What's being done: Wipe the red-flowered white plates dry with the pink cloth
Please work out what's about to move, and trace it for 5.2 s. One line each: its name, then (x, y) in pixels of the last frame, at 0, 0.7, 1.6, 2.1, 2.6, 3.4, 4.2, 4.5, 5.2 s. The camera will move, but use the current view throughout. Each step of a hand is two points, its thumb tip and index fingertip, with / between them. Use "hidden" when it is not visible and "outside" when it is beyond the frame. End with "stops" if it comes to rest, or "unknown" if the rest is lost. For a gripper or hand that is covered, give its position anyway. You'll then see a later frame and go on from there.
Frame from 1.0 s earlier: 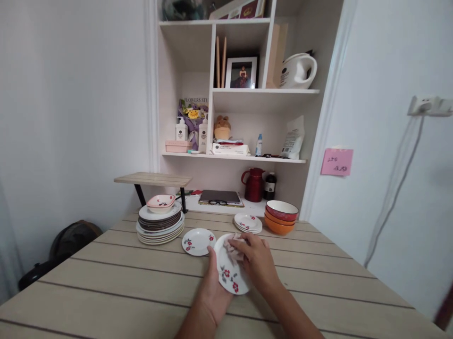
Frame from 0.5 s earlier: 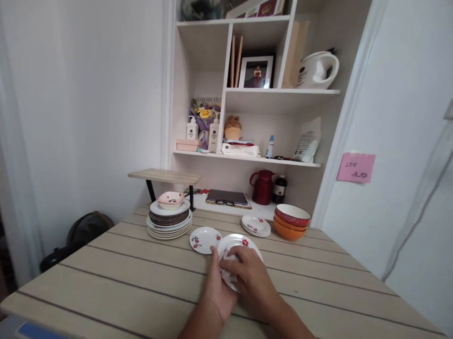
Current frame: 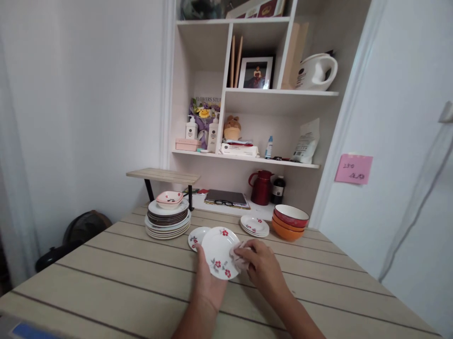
white plate with red flowers: (222, 253) (237, 264) (228, 260) (229, 261) (244, 282) (231, 256) (229, 256) (237, 265) (232, 264)
pale pink cloth: (239, 257) (244, 253) (226, 274) (243, 253) (236, 258) (230, 270) (224, 270) (239, 254) (239, 258)
left hand: (203, 243)/(222, 236) (218, 245)/(238, 242) (212, 247)/(230, 245) (212, 244)/(231, 242) (228, 250)/(249, 254) (214, 242)/(237, 243) (213, 243)/(232, 244) (217, 244)/(237, 243) (214, 244)/(233, 242)
right hand: (252, 262)/(234, 252) (257, 260)/(239, 247) (239, 280)/(218, 269) (258, 262)/(241, 243) (249, 265)/(231, 247) (242, 274)/(222, 269) (235, 274)/(218, 262) (254, 261)/(236, 245) (252, 266)/(234, 251)

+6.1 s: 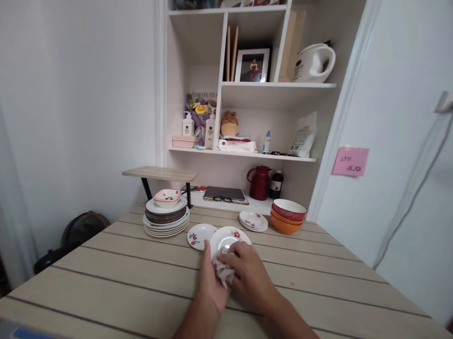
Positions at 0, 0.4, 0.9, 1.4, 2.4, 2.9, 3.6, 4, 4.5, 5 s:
white plate with red flowers: (231, 252) (225, 254) (240, 265) (239, 272) (226, 250) (222, 250) (222, 248) (239, 261) (238, 264) (220, 249)
pale pink cloth: (224, 268) (239, 255) (243, 247) (234, 255) (226, 258) (229, 259) (229, 265) (244, 242) (229, 254) (227, 267)
left hand: (215, 241)/(234, 241) (209, 240)/(226, 237) (222, 241)/(240, 240) (225, 242)/(242, 242) (208, 238)/(226, 237) (207, 238)/(224, 234) (207, 239)/(222, 234) (223, 241)/(240, 238) (222, 242)/(240, 241) (204, 239)/(223, 235)
right hand: (236, 270)/(219, 257) (249, 261)/(233, 248) (253, 253)/(239, 238) (247, 260)/(229, 242) (230, 269)/(214, 261) (236, 266)/(220, 261) (238, 273)/(220, 264) (256, 252)/(241, 236) (242, 263)/(223, 253) (237, 275)/(220, 268)

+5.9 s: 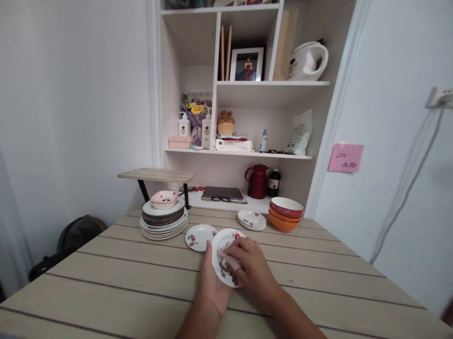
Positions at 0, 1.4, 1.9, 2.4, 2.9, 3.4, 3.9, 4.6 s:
white plate with red flowers: (231, 258) (254, 260) (251, 251) (247, 256) (253, 258) (235, 243) (228, 244) (242, 255)
pale pink cloth: (229, 260) (262, 243) (285, 235) (260, 242) (230, 251) (256, 234) (267, 229) (253, 236)
left hand: (213, 241)/(231, 238) (250, 272)/(264, 262) (253, 265)/(252, 259) (247, 257)/(250, 251) (249, 265)/(248, 256) (230, 248)/(229, 236) (227, 247)/(227, 240) (235, 250)/(240, 246)
right hand: (236, 262)/(224, 253) (257, 244)/(256, 237) (285, 226)/(285, 224) unknown

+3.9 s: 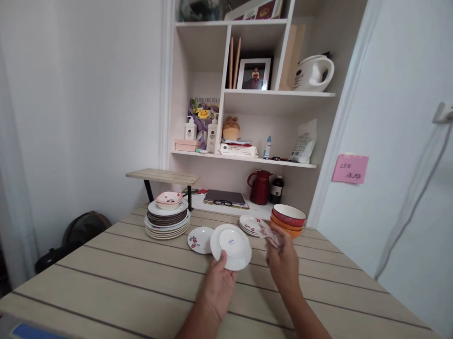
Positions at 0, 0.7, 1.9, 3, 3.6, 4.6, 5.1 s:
white plate with red flowers: (231, 247) (244, 259) (221, 234) (244, 249) (237, 264) (232, 262) (231, 263)
pale pink cloth: (270, 234) (255, 241) (253, 264) (261, 275) (263, 282) (237, 251) (238, 255)
left hand: (229, 250)/(229, 243) (237, 254)/(242, 250) (225, 246)/(223, 237) (240, 271)/(232, 237) (230, 249)/(239, 247) (227, 249)/(235, 243) (228, 249)/(235, 244)
right hand: (270, 243)/(270, 227) (261, 246)/(251, 235) (247, 248)/(247, 247) (256, 253)/(258, 239) (248, 261)/(245, 245) (245, 271)/(243, 231) (248, 271)/(244, 234)

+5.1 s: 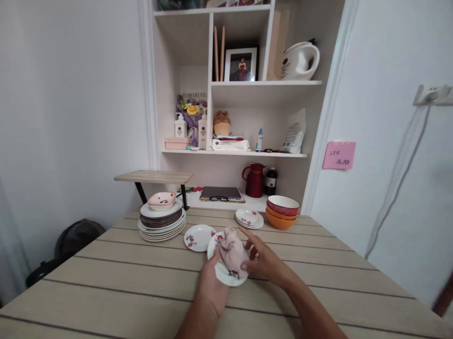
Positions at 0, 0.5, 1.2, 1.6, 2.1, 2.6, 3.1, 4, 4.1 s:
white plate with red flowers: (228, 259) (227, 258) (224, 257) (225, 258) (218, 252) (237, 263) (238, 268) (236, 266) (232, 262)
pale pink cloth: (234, 250) (242, 240) (230, 250) (225, 258) (235, 249) (239, 243) (227, 252) (230, 245) (241, 244)
left hand: (223, 246)/(231, 239) (220, 247)/(225, 240) (220, 246)/(229, 239) (217, 245)/(228, 242) (208, 243)/(220, 235) (218, 244)/(238, 241) (217, 244)/(239, 245) (217, 244)/(234, 241) (213, 244)/(229, 239)
right hand: (245, 266)/(239, 229) (252, 250)/(252, 241) (237, 267)/(226, 257) (234, 268)/(218, 254) (245, 258)/(231, 248) (243, 249)/(235, 236) (232, 265)/(220, 253) (235, 256)/(226, 243) (245, 249)/(238, 236)

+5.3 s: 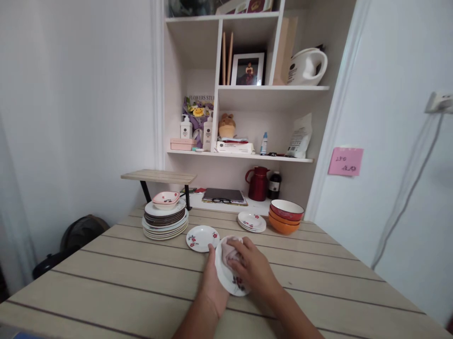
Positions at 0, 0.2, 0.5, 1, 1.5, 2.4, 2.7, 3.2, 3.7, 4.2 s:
white plate with red flowers: (234, 266) (229, 262) (227, 260) (230, 263) (238, 269) (235, 267) (228, 264) (235, 266) stops
pale pink cloth: (231, 252) (240, 250) (226, 268) (236, 255) (235, 250) (241, 250) (235, 261) (238, 251) (233, 271) (239, 267)
right hand: (234, 262)/(226, 245) (243, 258)/(239, 245) (232, 280)/(220, 265) (240, 264)/(232, 249) (237, 256)/(231, 242) (242, 255)/(238, 242) (240, 274)/(228, 258) (239, 256)/(233, 242) (236, 285)/(224, 269) (245, 276)/(234, 263)

